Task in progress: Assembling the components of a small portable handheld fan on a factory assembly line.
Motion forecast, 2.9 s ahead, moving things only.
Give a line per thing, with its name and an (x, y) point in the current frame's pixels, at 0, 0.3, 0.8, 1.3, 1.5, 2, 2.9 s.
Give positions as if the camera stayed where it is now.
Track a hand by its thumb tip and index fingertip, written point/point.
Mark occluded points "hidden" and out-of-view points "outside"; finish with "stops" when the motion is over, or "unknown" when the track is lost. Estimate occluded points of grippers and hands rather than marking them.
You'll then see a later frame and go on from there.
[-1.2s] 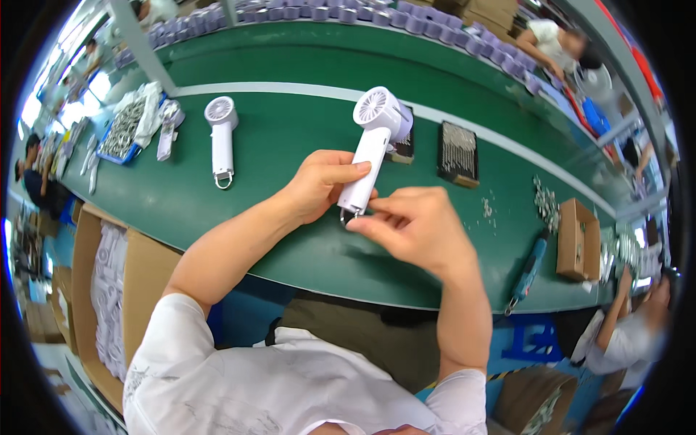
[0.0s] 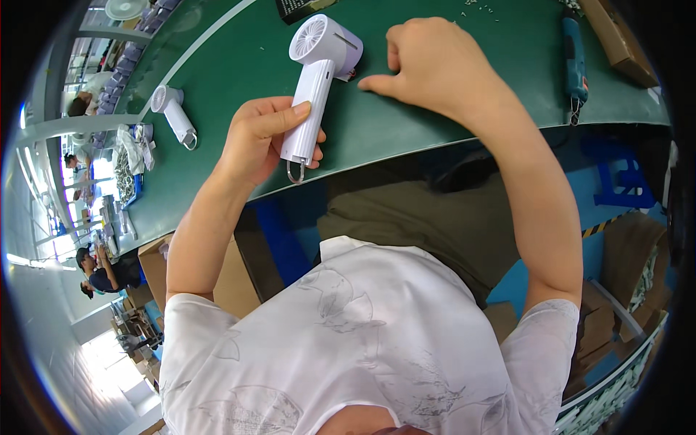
white handheld fan with metal loop: (313, 96) (311, 100) (317, 105) (323, 106) (309, 113) (332, 110) (365, 115)
left hand: (302, 100)/(317, 112) (305, 109)/(316, 121) (321, 116)/(320, 125) (327, 113)/(323, 124) (319, 116)/(317, 124) (334, 126)/(336, 142) (377, 151)/(381, 159)
right hand: (375, 83)/(404, 66) (373, 68)/(380, 65) (357, 20)/(369, 15) (346, 56)/(358, 18) (340, 54)/(346, 23) (338, 51)/(347, 40) (594, 41)/(557, 3)

